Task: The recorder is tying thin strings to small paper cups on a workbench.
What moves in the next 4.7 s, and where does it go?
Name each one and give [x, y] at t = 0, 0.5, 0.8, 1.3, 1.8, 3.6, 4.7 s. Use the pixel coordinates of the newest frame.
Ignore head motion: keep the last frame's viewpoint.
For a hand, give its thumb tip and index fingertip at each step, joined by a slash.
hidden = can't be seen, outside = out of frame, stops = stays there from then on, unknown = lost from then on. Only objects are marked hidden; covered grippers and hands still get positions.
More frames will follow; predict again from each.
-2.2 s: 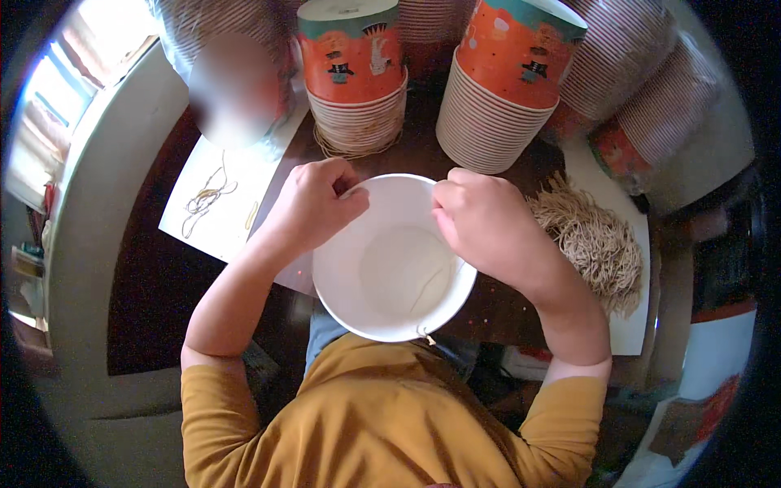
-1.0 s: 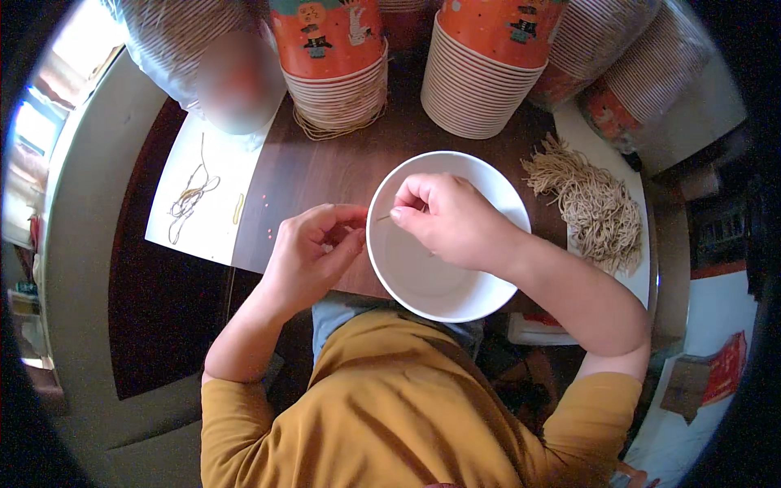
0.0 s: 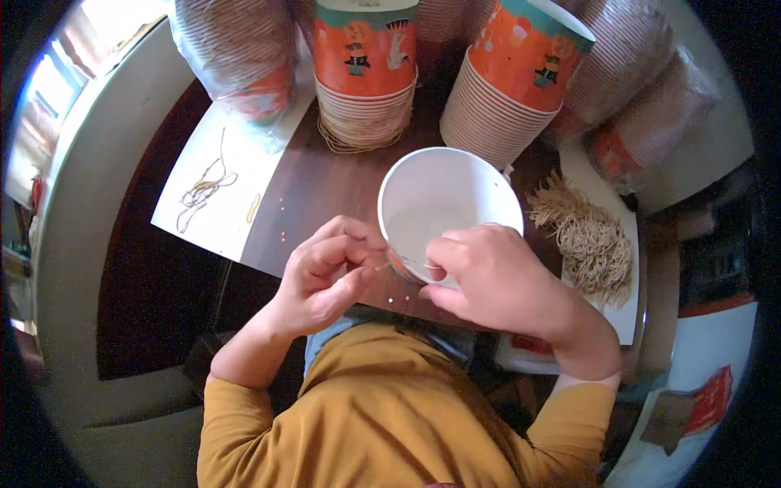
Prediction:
orange Halloween paper cup: [449, 216] [432, 201] [436, 208] [436, 208] [436, 208] [316, 186] [309, 189]
thin beige string: [415, 262] [401, 263] [383, 255] [392, 256] [391, 254] [332, 233] [326, 241]
left hand: [369, 267]/[373, 272] [402, 274]/[411, 263] [375, 266]/[378, 263] [383, 271]/[383, 267] [386, 273]/[387, 268] [329, 262]/[325, 261] [330, 265]/[325, 260]
right hand: [432, 293]/[445, 272] [407, 273]/[411, 257] [430, 233]/[435, 224] [408, 278]/[405, 258] [401, 264]/[405, 260] [354, 248]/[340, 241] [350, 248]/[335, 242]

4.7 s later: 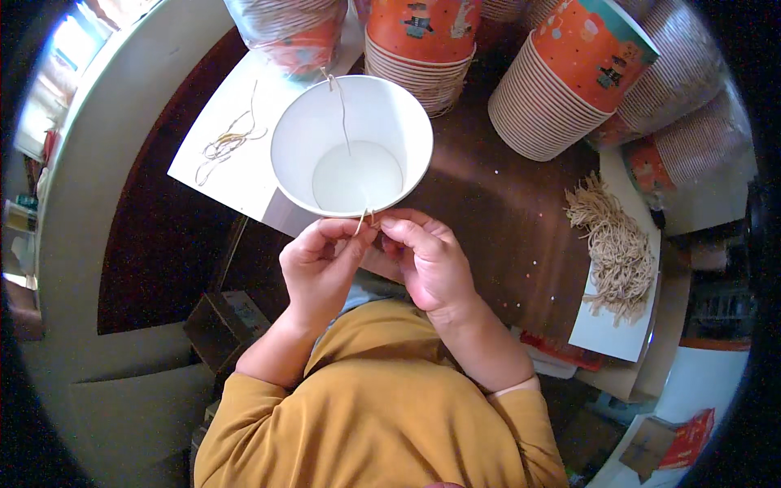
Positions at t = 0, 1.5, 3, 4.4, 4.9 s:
orange Halloween paper cup: [351, 149] [347, 151] [359, 149] outside outside
thin beige string: [364, 207] [366, 188] [343, 165] hidden hidden
left hand: [364, 233]/[359, 228] [360, 244]/[361, 240] [331, 234]/[335, 239] outside outside
right hand: [389, 217]/[373, 209] [388, 214]/[374, 211] [396, 222]/[392, 208] [447, 10]/outside [595, 12]/outside

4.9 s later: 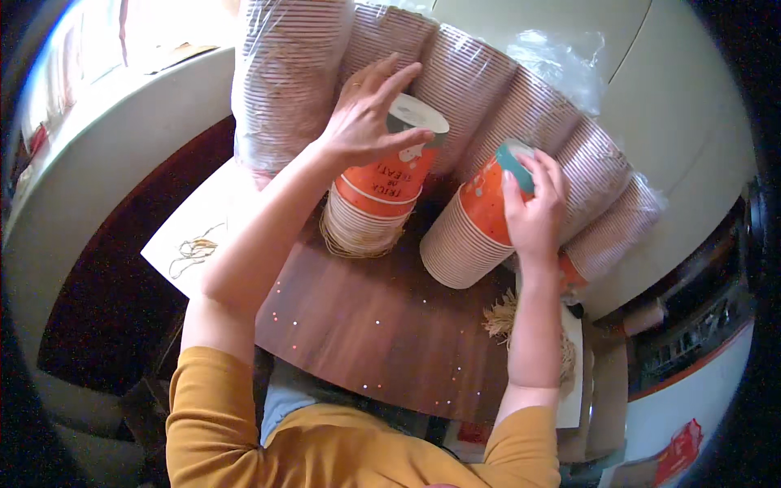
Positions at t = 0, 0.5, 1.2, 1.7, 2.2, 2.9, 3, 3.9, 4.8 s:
orange Halloween paper cup: [397, 152] [392, 164] [380, 166] stops
orange Halloween paper cup: [500, 195] [501, 189] [621, 118] [648, 156] [435, 303] [427, 318] [422, 324] stops
orange Halloween paper cup: hidden hidden [566, 174] [517, 186] [507, 200] stops
thin beige string: hidden hidden hidden hidden hidden [537, 325] [543, 310] [470, 294] [454, 307]
left hand: [424, 136]/[411, 67] [389, 170]/[401, 125] [494, 241]/[489, 177] [502, 219]/[483, 156] [402, 337]/[405, 327] [344, 337]/[363, 314] [349, 323]/[364, 304] [448, 305]/[443, 308] [448, 309]/[442, 305]
right hand: [507, 174]/[522, 157] [525, 186]/[539, 173] [660, 138]/[672, 137] [692, 191]/[700, 189] [472, 363]/[463, 347] [536, 324]/[538, 324] [546, 301]/[543, 305] [482, 305]/[478, 267] [460, 308]/[465, 301]

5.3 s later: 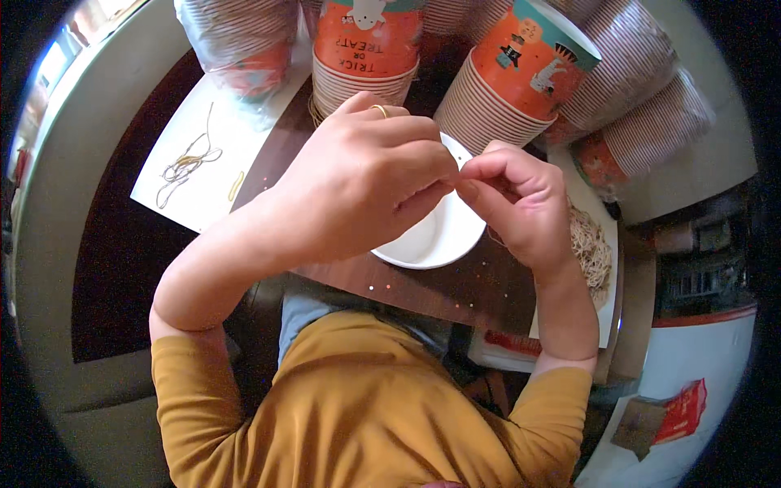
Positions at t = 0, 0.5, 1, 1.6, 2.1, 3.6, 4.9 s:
orange Halloween paper cup: [433, 213] [433, 213] [433, 213] [407, 197] [408, 192] stops
thin beige string: [461, 183] [438, 181] [429, 195] [407, 228] [387, 228] [384, 232] [396, 235]
left hand: [433, 183]/[433, 180] [407, 197]/[419, 186] [399, 209]/[415, 194] [334, 236]/[358, 214] [347, 224]/[359, 215] [379, 246]/[362, 232] [373, 250]/[362, 223]
right hand: [456, 187]/[458, 181] [436, 189]/[433, 182] [429, 204]/[422, 199] [414, 228]/[414, 227] [390, 228]/[393, 227] [389, 235]/[388, 232] [397, 255]/[383, 230]

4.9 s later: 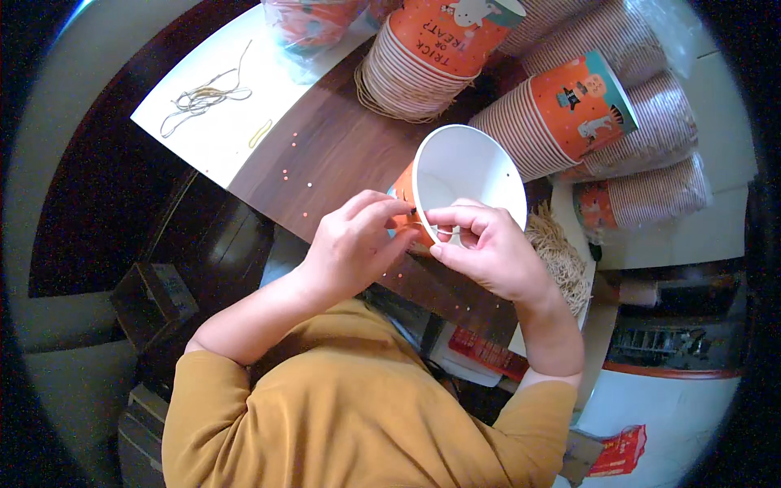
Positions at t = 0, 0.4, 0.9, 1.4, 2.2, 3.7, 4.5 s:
orange Halloween paper cup: [461, 190] [471, 186] [473, 186] [480, 185] stops
thin beige string: [437, 229] [444, 219] [464, 218] [478, 198] [532, 202] [487, 248] [502, 252]
left hand: [407, 238]/[405, 209] [403, 229]/[410, 210] [421, 227]/[422, 196] [447, 219]/[455, 171] [525, 214]/[513, 212] [476, 188]/[475, 209] [447, 200]/[470, 189]
right hand: [436, 248]/[423, 221] [449, 239]/[439, 212] [451, 230]/[435, 209] [491, 199]/[488, 198] [547, 204]/[545, 198] [495, 206]/[502, 200] [477, 200]/[470, 203]

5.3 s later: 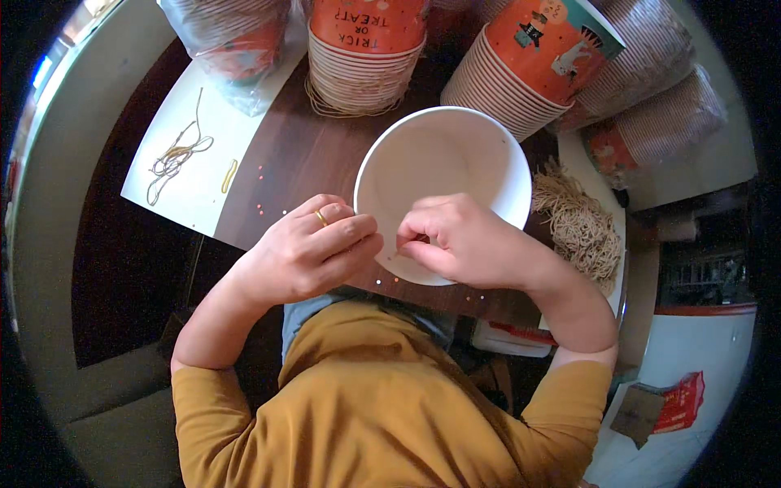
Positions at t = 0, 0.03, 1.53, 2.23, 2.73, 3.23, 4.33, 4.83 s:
orange Halloween paper cup: [442, 193] [441, 193] [448, 167] [437, 146] [433, 152] [436, 150] [468, 163] [469, 151]
thin beige string: [395, 254] [395, 254] [414, 224] [436, 256] [437, 206] [442, 205] [475, 248] [452, 255]
left hand: [356, 263]/[373, 239] [356, 263]/[373, 239] [377, 229]/[402, 205] [404, 209]/[403, 201] [387, 221]/[380, 219] [402, 224]/[379, 195] [422, 214]/[433, 219] [413, 211]/[424, 213]
right hand: [409, 247]/[406, 241] [408, 247]/[405, 241] [422, 248]/[423, 239] [430, 225]/[419, 204] [432, 220]/[416, 184] [432, 213]/[419, 179] [492, 217]/[472, 218] [473, 217]/[467, 204]

